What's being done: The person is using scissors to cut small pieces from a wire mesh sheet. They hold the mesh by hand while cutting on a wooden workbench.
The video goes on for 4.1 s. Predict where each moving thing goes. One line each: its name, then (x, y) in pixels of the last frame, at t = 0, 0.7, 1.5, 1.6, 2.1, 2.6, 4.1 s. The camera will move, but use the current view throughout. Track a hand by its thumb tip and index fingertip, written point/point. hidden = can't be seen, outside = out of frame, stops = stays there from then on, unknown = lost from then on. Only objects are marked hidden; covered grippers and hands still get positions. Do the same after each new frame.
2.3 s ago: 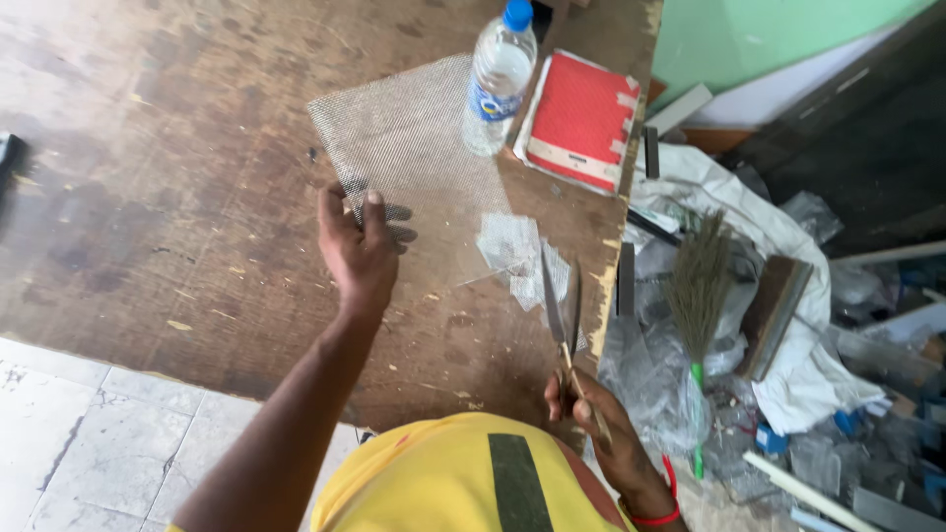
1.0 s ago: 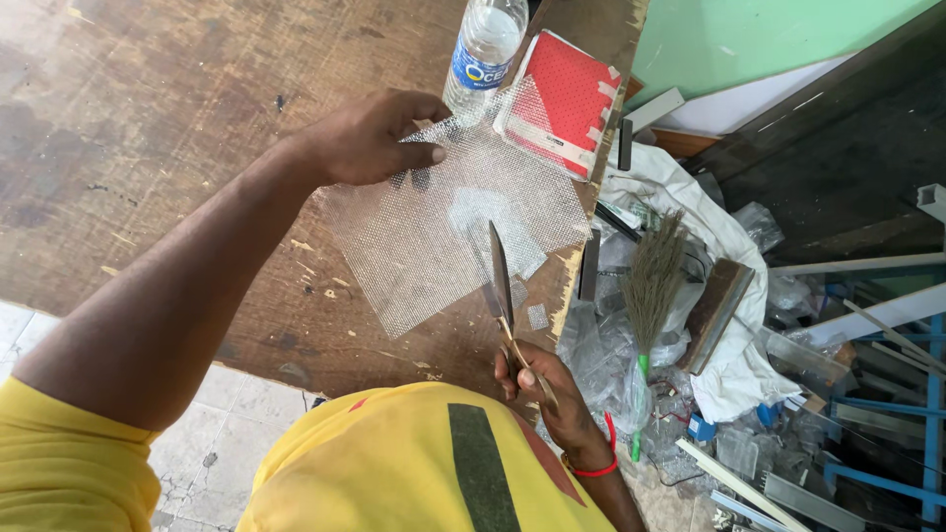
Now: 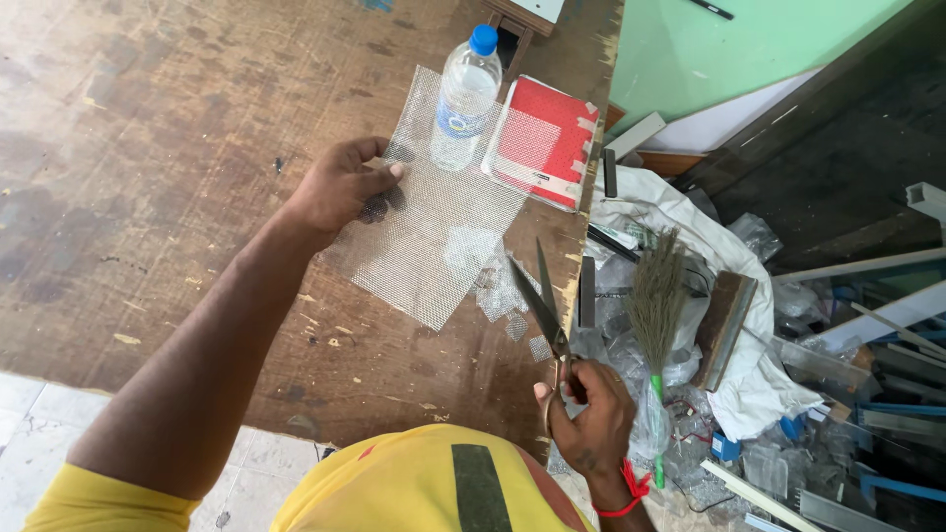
large metal scissors: (559, 343) (568, 334) (523, 338) (548, 333) (526, 357) (521, 348) (527, 337)
wire mesh sheet: (451, 199) (426, 203) (458, 213) (451, 211) (461, 218) (477, 234) (504, 235)
left hand: (402, 167)/(409, 163) (387, 172)/(387, 161) (434, 161)/(441, 138) (424, 154)/(431, 133) (439, 165)/(448, 142) (463, 180)/(472, 158) (425, 253)/(439, 246)
right hand: (540, 384)/(561, 382) (565, 376)/(577, 377) (558, 385)/(516, 383) (583, 370)/(539, 364) (556, 412)/(520, 413) (549, 399)/(513, 401) (534, 383)/(517, 398)

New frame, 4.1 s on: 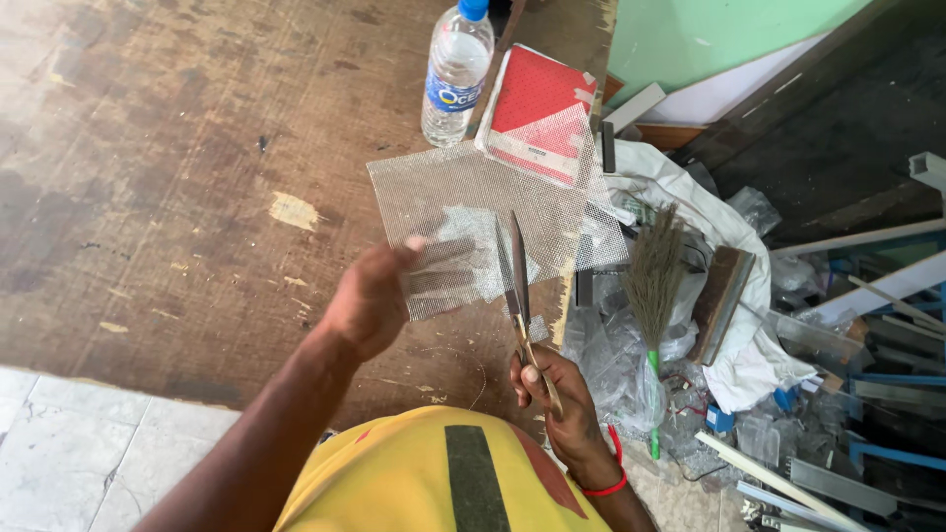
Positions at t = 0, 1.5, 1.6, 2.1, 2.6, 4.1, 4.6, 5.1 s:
large metal scissors: (522, 322) (521, 325) (521, 327) (527, 323) (530, 315) (537, 314) (533, 308) (523, 303)
wire mesh sheet: (495, 219) (504, 216) (505, 219) (513, 249) (517, 251) (513, 285) (518, 294) (500, 295)
left hand: (414, 240)/(429, 232) (414, 242)/(354, 144) (421, 240)/(373, 139) (448, 290)/(455, 203) (456, 294)/(452, 207) (455, 323)/(468, 234) (454, 328)/(474, 242) (440, 332)/(463, 245)
right hand: (529, 368)/(513, 383) (521, 372)/(517, 394) (520, 371)/(516, 395) (529, 367)/(514, 383) (529, 359)/(517, 379) (533, 359)/(520, 373) (537, 353)/(520, 365) (533, 348)/(515, 360)

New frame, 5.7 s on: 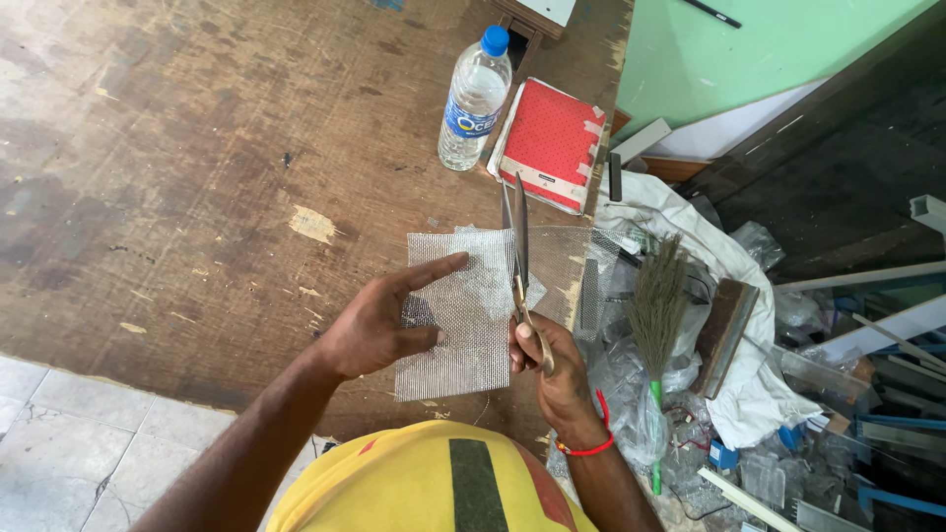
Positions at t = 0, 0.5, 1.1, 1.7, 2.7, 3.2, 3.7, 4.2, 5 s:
large metal scissors: (519, 284) (509, 283) (512, 283) (557, 294) (590, 304) (527, 325) (529, 324) (530, 321) (522, 323)
wire mesh sheet: (488, 307) (444, 310) (443, 302) (465, 272) (436, 216) (508, 224) (516, 231) (516, 230) (511, 238)
left hand: (437, 337)/(462, 258) (421, 334)/(449, 254) (422, 318)/(432, 222) (456, 273)/(450, 270) (410, 244)/(409, 236) (464, 243)/(467, 224) (475, 252)/(479, 236) (475, 256)/(480, 239) (468, 220)/(468, 212)
right hand: (526, 325)/(510, 343) (517, 324)/(505, 344) (517, 327)/(507, 346) (517, 343)/(524, 329) (586, 332)/(558, 341) (546, 373)/(508, 382) (544, 374)/(513, 376) (540, 367)/(515, 378) (523, 370)/(519, 395)

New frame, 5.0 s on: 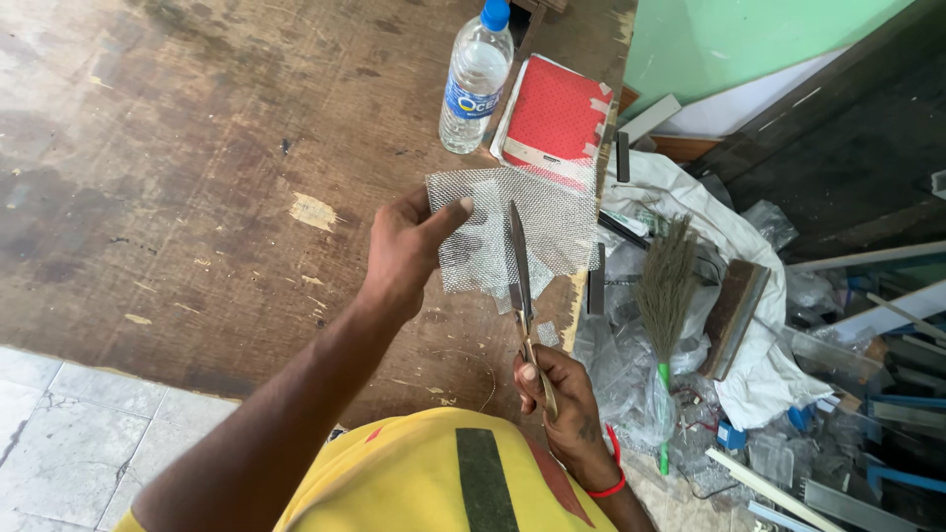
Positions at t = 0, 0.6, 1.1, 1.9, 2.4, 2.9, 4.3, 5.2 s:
large metal scissors: (523, 315) (525, 321) (529, 313) (529, 309) (531, 307) (580, 311) (570, 339) (548, 323)
wire mesh sheet: (511, 228) (509, 244) (514, 262) (521, 272) (468, 266) (436, 241) (404, 247) (404, 247)
small wire mesh piece: hidden hidden hidden hidden (526, 321) (526, 321) (508, 219) (540, 243)
left hand: (467, 210)/(467, 202) (481, 214)/(475, 228) (489, 232)/(481, 246) (493, 245)/(483, 262) (462, 237)/(466, 238) (411, 237)/(389, 211) (473, 229)/(473, 233) (507, 244)/(498, 264)
right hand: (524, 363)/(521, 387) (524, 367)/(515, 387) (528, 358)/(518, 378) (526, 356)/(515, 377) (532, 354)/(517, 374) (582, 345)/(558, 363) (577, 376)/(544, 382) (560, 376)/(523, 373)

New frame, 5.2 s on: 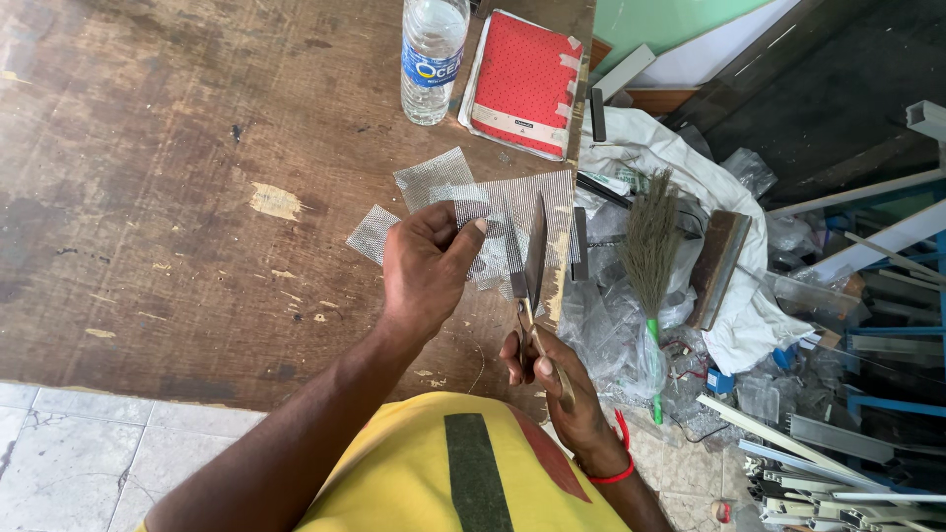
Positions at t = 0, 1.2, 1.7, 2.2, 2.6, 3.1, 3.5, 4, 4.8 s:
small wire mesh piece: (510, 225) (503, 226) (505, 224) (503, 229) (500, 233) (496, 240) (469, 251) (467, 262) (498, 232)
left hand: (479, 225)/(471, 247) (475, 228)/(466, 252) (474, 228)/(465, 253) (475, 230)/(465, 254) (478, 236)/(475, 250) (477, 241)/(475, 255) (474, 243)/(473, 255) (464, 247)/(446, 215) (483, 243)/(476, 251)
right hand: (542, 358)/(507, 356) (536, 357)/(506, 361) (530, 353)/(517, 375) (522, 353)/(520, 378) (521, 355)/(514, 378) (517, 358)/(519, 379) (516, 360)/(519, 381) (533, 354)/(524, 377) (533, 362)/(500, 364)

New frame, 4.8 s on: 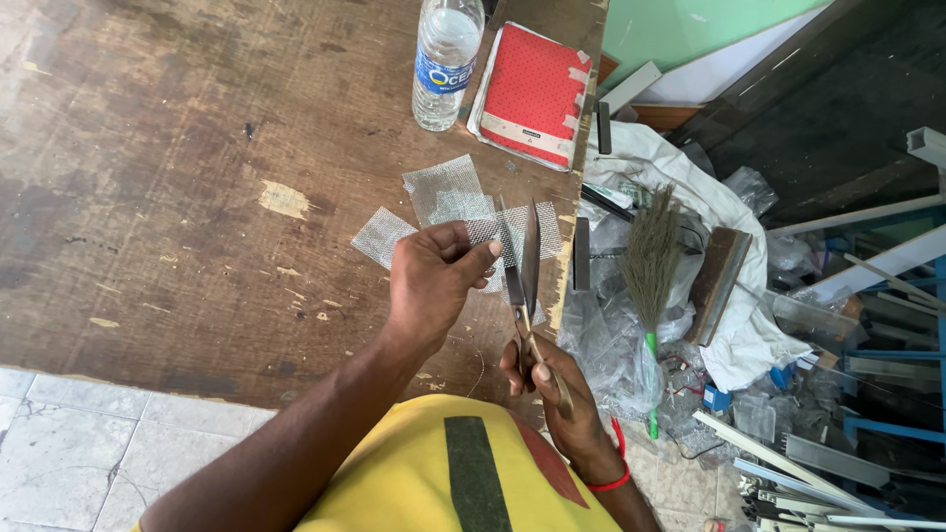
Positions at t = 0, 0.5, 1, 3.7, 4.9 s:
large metal scissors: (523, 310) (526, 311) (528, 310) hidden (529, 335)
small wire mesh piece: (513, 235) (518, 240) (523, 245) hidden (520, 277)
left hand: (494, 246)/(488, 254) (499, 251)/(492, 267) (503, 255)/(494, 273) (599, 459)/(596, 454) (504, 285)/(499, 268)
right hand: (541, 365)/(506, 367) (542, 366)/(508, 367) (542, 367)/(509, 368) (586, 437)/(571, 452) (544, 397)/(515, 394)

